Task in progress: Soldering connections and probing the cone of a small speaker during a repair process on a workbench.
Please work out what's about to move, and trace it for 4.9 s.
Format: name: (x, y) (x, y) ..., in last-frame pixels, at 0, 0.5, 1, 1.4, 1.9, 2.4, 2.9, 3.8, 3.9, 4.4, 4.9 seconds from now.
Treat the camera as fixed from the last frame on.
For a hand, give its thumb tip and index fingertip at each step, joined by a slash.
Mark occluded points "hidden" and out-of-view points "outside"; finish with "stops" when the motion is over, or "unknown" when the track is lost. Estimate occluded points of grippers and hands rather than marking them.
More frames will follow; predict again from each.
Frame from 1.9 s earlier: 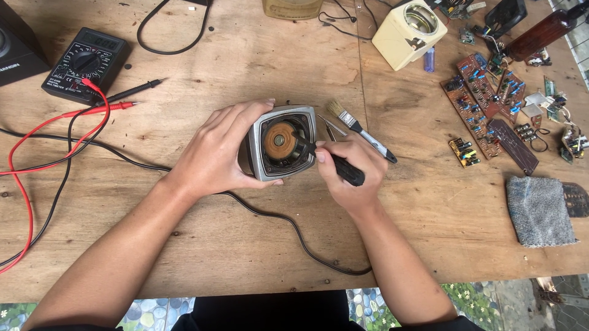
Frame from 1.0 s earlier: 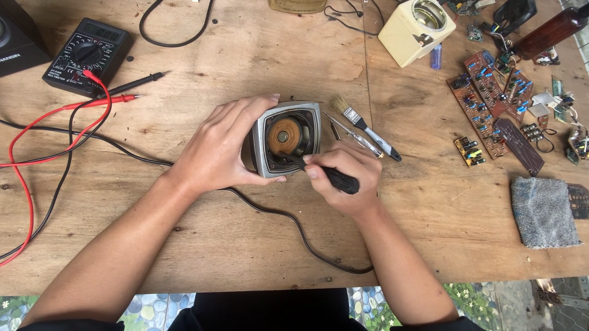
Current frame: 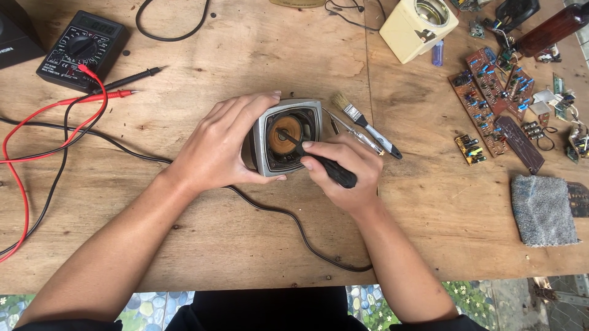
black-handled screwdriver: (322, 161) (332, 167) (331, 163) (327, 162) (333, 158) (331, 158) (331, 162) (317, 170) (314, 172) (317, 171) (324, 178)
left hand: (285, 179)/(276, 99) (284, 179)/(275, 99) (286, 180)/(276, 101) (284, 180)/(275, 100) (286, 186)/(276, 99) (285, 187)/(276, 100) (286, 189)/(278, 104) (289, 181)/(276, 98) (290, 180)/(274, 97) (286, 176)/(266, 92) (294, 183)/(279, 100)
right hand: (305, 157)/(308, 147) (316, 156)/(319, 159) (317, 152)/(321, 152) (312, 159)/(318, 148) (322, 165)/(335, 148) (322, 167)/(337, 148) (320, 172)/(335, 153) (304, 183)/(316, 163) (297, 183)/(314, 167) (307, 166)/(324, 173) (321, 171)/(339, 181)

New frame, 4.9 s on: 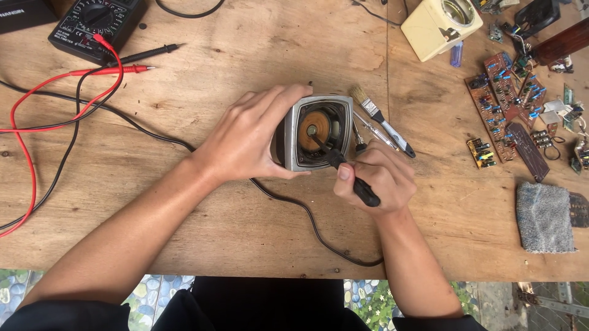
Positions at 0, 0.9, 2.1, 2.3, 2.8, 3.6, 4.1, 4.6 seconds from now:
small silver-framed blue speaker: (315, 132) (314, 133) (316, 135) (318, 133) (311, 127) (282, 100) (225, 44) (252, 60)
black-handled screwdriver: (346, 171) (377, 164) (353, 160) (372, 160) (408, 92) (392, 96) (397, 103) (397, 103)
white and grey corded soldering iron: (361, 146) (361, 146) (361, 146) (361, 146) (361, 146) (361, 146) (382, 173) (351, 153)
left hand: (312, 175)/(306, 88) (309, 176)/(304, 89) (310, 177)/(307, 91) (311, 175)/(309, 92) (300, 174)/(301, 87) (286, 130)/(254, 64) (166, 34)/(226, 41) (241, 77)/(216, 53)
right hand: (345, 164)/(361, 176) (389, 161)/(399, 168) (358, 150)/(367, 163) (383, 149)/(392, 159) (401, 95)/(407, 84) (381, 105)/(390, 128) (349, 151)/(367, 148) (321, 148)/(323, 138)

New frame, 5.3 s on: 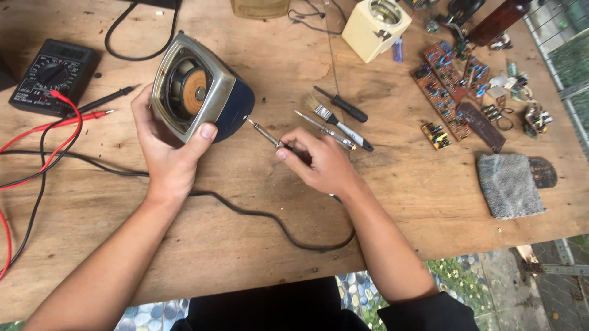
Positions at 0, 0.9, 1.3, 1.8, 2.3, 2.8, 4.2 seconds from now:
small silver-framed blue speaker: (201, 91) (216, 109) (197, 91) (203, 95) (206, 94) (206, 95) (242, 124)
white and grey corded soldering iron: (296, 153) (298, 157) (296, 156) (296, 157) (293, 155) (294, 171) (333, 185)
left hand: (211, 127)/(157, 85) (237, 154)/(160, 82) (220, 134)/(144, 79) (228, 135)/(156, 81) (225, 138)/(150, 80) (225, 136)/(154, 81) (252, 169)/(227, 94)
right hand: (281, 152)/(283, 146) (281, 156)/(282, 151) (282, 157)/(284, 150) (281, 156)/(282, 152) (279, 156)/(281, 147) (278, 160)/(268, 144) (302, 155)/(305, 135)

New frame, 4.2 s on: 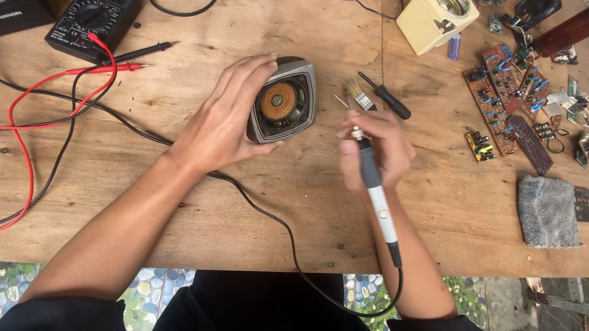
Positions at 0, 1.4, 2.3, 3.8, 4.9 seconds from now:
white and grey corded soldering iron: (373, 180) (340, 173) (381, 170) (347, 175) (343, 179)
left hand: (281, 150)/(272, 63) (284, 158)/(283, 76) stops
right hand: (345, 142)/(351, 121) (299, 141)/(295, 126) (343, 125)/(339, 132) (296, 148)/(301, 157) (295, 149)/(295, 149)

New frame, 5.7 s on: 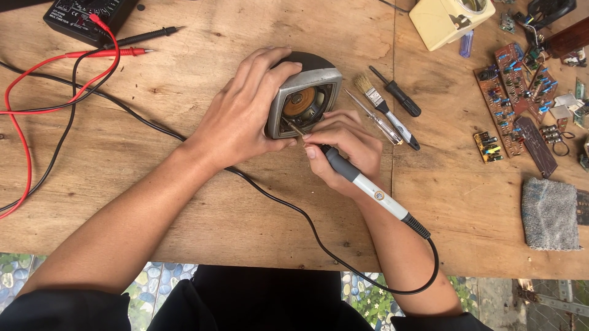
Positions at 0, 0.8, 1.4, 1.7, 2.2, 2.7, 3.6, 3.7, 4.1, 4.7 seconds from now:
white and grey corded soldering iron: (354, 177) (356, 177) (356, 176) (355, 176) (354, 179) (317, 198) (375, 191) (365, 188) (284, 152) (277, 146)
left hand: (291, 150)/(297, 68) (290, 149)/(296, 68) (287, 148)/(296, 68) (292, 149)/(296, 67) (289, 150)/(296, 68) (291, 147)/(289, 63) (288, 144)/(284, 57) (288, 147)/(290, 60) (288, 127)/(298, 75) (289, 117)/(297, 76)
right hand: (307, 145)/(307, 143) (310, 142)/(308, 142) (308, 139)/(306, 141) (306, 142)/(305, 141) (306, 141)/(305, 142) (287, 148)/(295, 152) (376, 132)/(367, 131) (359, 129)/(348, 123) (293, 124)/(290, 121) (288, 124)/(290, 127)

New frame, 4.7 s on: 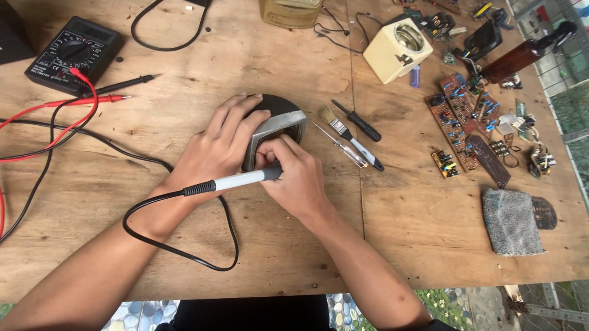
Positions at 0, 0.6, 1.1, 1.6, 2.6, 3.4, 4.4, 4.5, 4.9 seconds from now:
white and grey corded soldering iron: (250, 177) (252, 176) (246, 172) (282, 150) (254, 165) (417, 140) (254, 182) (250, 182) (263, 185)
left hand: (260, 149)/(264, 114) (263, 148)/(264, 115) (266, 147)/(263, 115) (266, 174)/(264, 117) (266, 153)/(264, 116) (264, 177)/(266, 114) (255, 158)/(262, 116) (256, 155)/(261, 116) (277, 165)/(263, 114)
right hand: (260, 155)/(260, 158) (262, 159)/(265, 161) (255, 168)/(263, 162) (282, 170)/(275, 164) (255, 169)/(264, 163) (397, 120)/(385, 128) (262, 167)/(263, 166) (262, 168)/(264, 167) (267, 169)/(264, 166)

